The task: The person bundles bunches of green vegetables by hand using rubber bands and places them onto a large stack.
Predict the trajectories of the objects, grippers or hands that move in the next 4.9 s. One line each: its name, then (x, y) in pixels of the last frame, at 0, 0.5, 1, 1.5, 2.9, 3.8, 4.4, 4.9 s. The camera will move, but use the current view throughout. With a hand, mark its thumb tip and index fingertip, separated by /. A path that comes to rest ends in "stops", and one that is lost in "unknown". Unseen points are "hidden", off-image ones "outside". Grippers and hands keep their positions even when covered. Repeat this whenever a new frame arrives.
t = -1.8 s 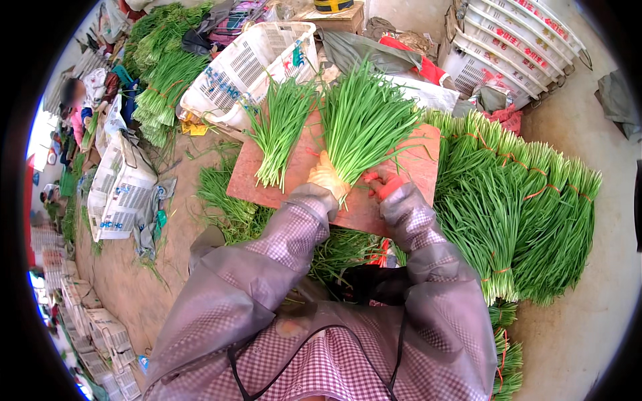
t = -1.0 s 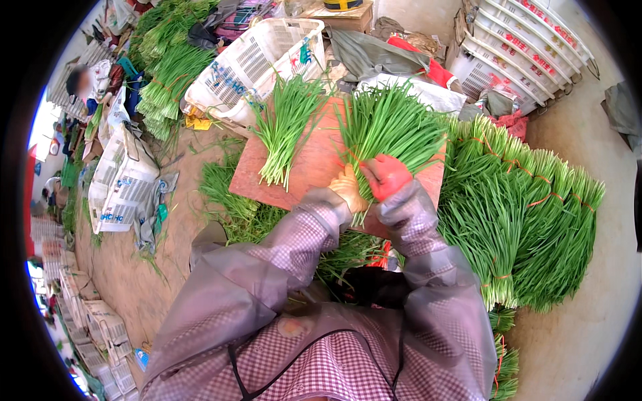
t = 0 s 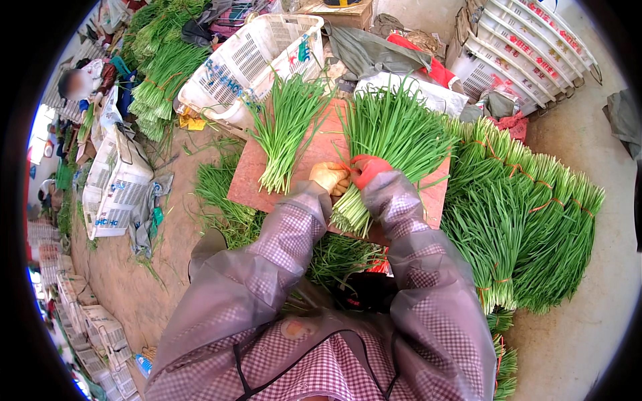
bunch of green chives: (386, 145) (386, 147) (384, 147) (386, 147) (410, 173) (428, 134) (399, 169) (403, 182)
red tie band: (347, 167) (345, 168) (346, 168) (345, 164) (360, 169) (356, 164) (336, 172) (352, 189)
left hand: (347, 172)/(349, 172) (343, 170)/(347, 174) (343, 169)/(346, 172) (340, 162)/(343, 162) (361, 194)/(353, 157) (400, 191)/(395, 157) (344, 199)/(348, 181) (342, 208)/(347, 177)
right hand: (354, 173)/(353, 170) (353, 174)/(353, 170) (348, 172)/(348, 168) (349, 171)/(348, 163) (367, 163)/(363, 156) (359, 160)/(352, 157) (333, 171)/(328, 168) (360, 189)/(354, 187)

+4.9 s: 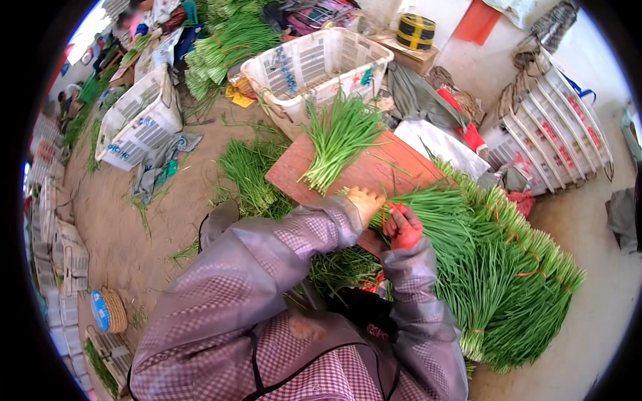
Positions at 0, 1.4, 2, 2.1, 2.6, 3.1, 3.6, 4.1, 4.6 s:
bunch of green chives: (426, 219) (413, 226) (419, 230) (420, 235) (390, 242) (348, 234) (336, 237) (333, 264) (345, 270)
red tie band: (387, 209) (370, 232) (376, 225) (380, 232) (357, 273) (318, 277) (302, 287) (303, 305) (308, 312)
left hand: (366, 223)/(379, 200) (371, 216)/(381, 201) (366, 226)/(378, 204) (363, 237)/(374, 211) (370, 269)/(379, 264) (323, 235)/(346, 239) (311, 251)/(336, 254) (321, 277)/(342, 273) (328, 288)/(347, 279)
right hand: (393, 211)/(390, 208) (438, 228)/(450, 217) (396, 258)/(392, 255) (363, 257)/(362, 251) (335, 283)/(344, 264) (426, 274)/(431, 262) (408, 249)/(407, 232) (399, 261)/(419, 232) (434, 241)/(433, 224)

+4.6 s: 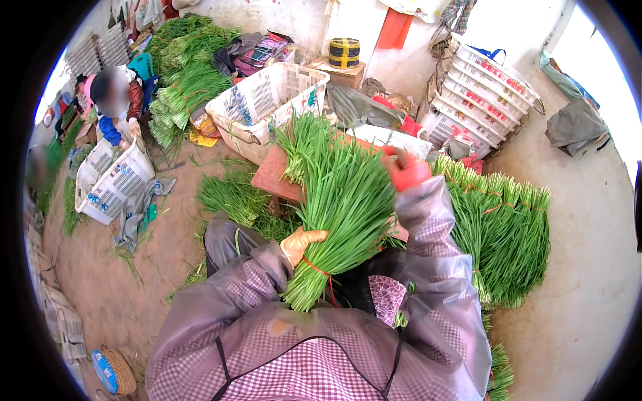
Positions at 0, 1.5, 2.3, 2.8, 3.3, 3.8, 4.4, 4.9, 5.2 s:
bunch of green chives: (336, 219) (362, 177) (361, 191) (336, 196) (319, 207) (312, 208) (316, 213) stops
red tie band: (317, 268) (357, 192) (368, 171) (336, 154) (326, 166) (322, 170) (318, 180) stops
left hand: (327, 236)/(340, 229) (349, 166)/(369, 176) (365, 198)/(364, 152) (344, 178)/(341, 151) (310, 161)/(340, 160) (303, 165)/(329, 161) (302, 171)/(333, 167) (297, 177)/(332, 175) (301, 175)/(333, 176)
right hand: (391, 163)/(387, 158) (384, 224)/(401, 191) (365, 185)/(395, 145) (359, 206)/(387, 157) (333, 224)/(340, 172) (320, 195)/(323, 183) (345, 157)/(348, 149) (432, 136)/(427, 133) (370, 231)/(364, 212)

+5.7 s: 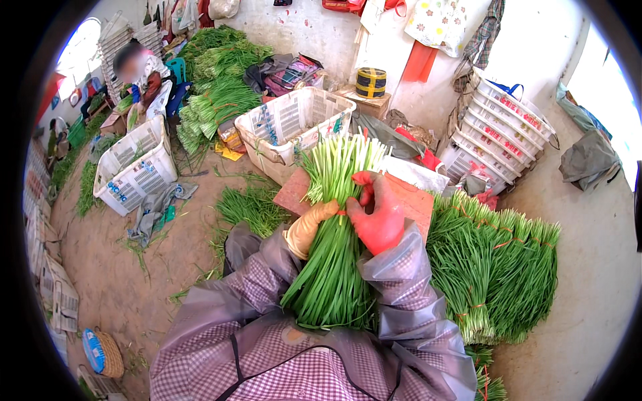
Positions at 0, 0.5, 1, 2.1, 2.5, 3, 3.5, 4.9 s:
red tie band: (342, 213) (350, 213) (358, 214) (352, 220) (355, 217) (352, 218) (345, 217) (347, 223)
left hand: (331, 205)/(356, 200) (342, 210)/(364, 191) (347, 214)/(363, 189) (349, 218)/(357, 194) (346, 216)/(360, 197) (343, 214)/(353, 193) (335, 210)/(352, 199) (341, 217)/(362, 198)
right hand: (350, 201)/(358, 181) (354, 200)/(369, 167) (364, 186)/(378, 164) (385, 158)/(382, 149) (390, 156)/(388, 145) (467, 116)/(466, 106) (408, 182)/(406, 167) (360, 201)/(371, 178)

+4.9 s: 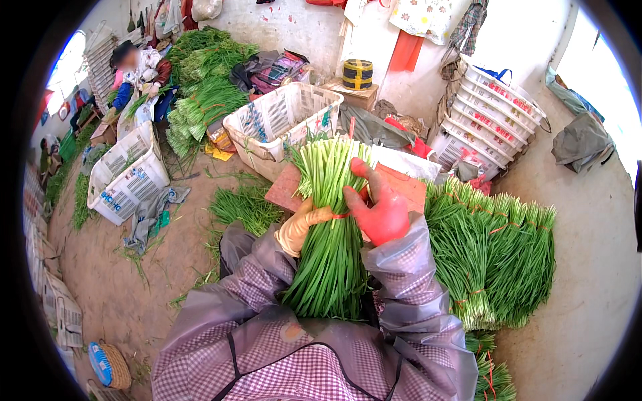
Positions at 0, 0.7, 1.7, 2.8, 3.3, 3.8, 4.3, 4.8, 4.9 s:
bunch of green chives: (331, 233) (331, 229) (329, 230) (333, 227) (334, 227) (334, 228) (330, 229) (317, 224) (304, 215)
red tie band: (339, 216) (344, 214) (340, 213) (342, 213) (345, 214) (347, 215) (344, 211) (316, 201) (298, 194)
left hand: (332, 210)/(353, 190) (335, 213)/(347, 188) (330, 208)/(346, 190) (335, 208)/(349, 190) (338, 210)/(350, 190) (343, 212)/(351, 187) (335, 208)/(347, 188) (324, 204)/(331, 175) (317, 201)/(316, 166)
right hand: (351, 192)/(361, 169) (465, 154)/(455, 144) (357, 193)/(355, 176) (364, 186)/(379, 150) (367, 180)/(369, 173) (369, 168)/(368, 176) (369, 163)/(371, 159) (567, 112)/(553, 103) (588, 146)/(566, 134)

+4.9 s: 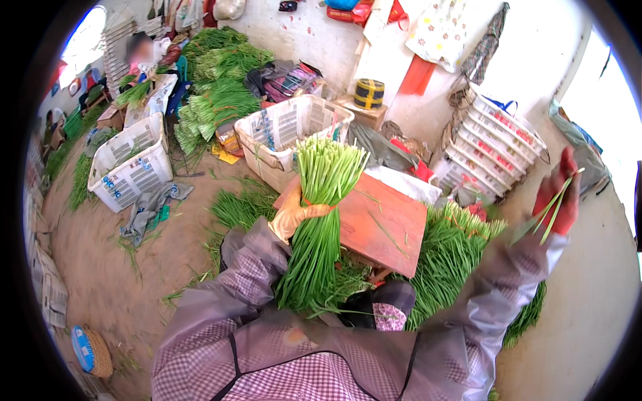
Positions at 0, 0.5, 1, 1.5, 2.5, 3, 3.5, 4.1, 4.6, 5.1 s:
bunch of green chives: (317, 225) (318, 217) (353, 223) (351, 216) (342, 170) (424, 188) (541, 261) (521, 300) (532, 281) (489, 283)
red tie band: (313, 204) (309, 216) (359, 203) (353, 184) (311, 129) (429, 177) (564, 262) (538, 283) (546, 264) (492, 305)
left hand: (332, 212)/(331, 179) (333, 223)/(316, 179) (363, 243)/(349, 174) (364, 207)/(360, 173) (305, 138)/(315, 137) (426, 199)/(421, 143) (408, 214)/(405, 177) (362, 203)/(359, 178) (349, 201)/(345, 181) (360, 211)/(356, 194)
right hand: (580, 175)/(561, 165) (414, 170)/(428, 147) (374, 205)/(380, 179) (451, 157)/(442, 147) (382, 220)/(405, 188) (407, 203)/(442, 177) (539, 258)/(553, 263) (522, 295)/(546, 290) (530, 277)/(550, 274) (474, 285)/(477, 288)

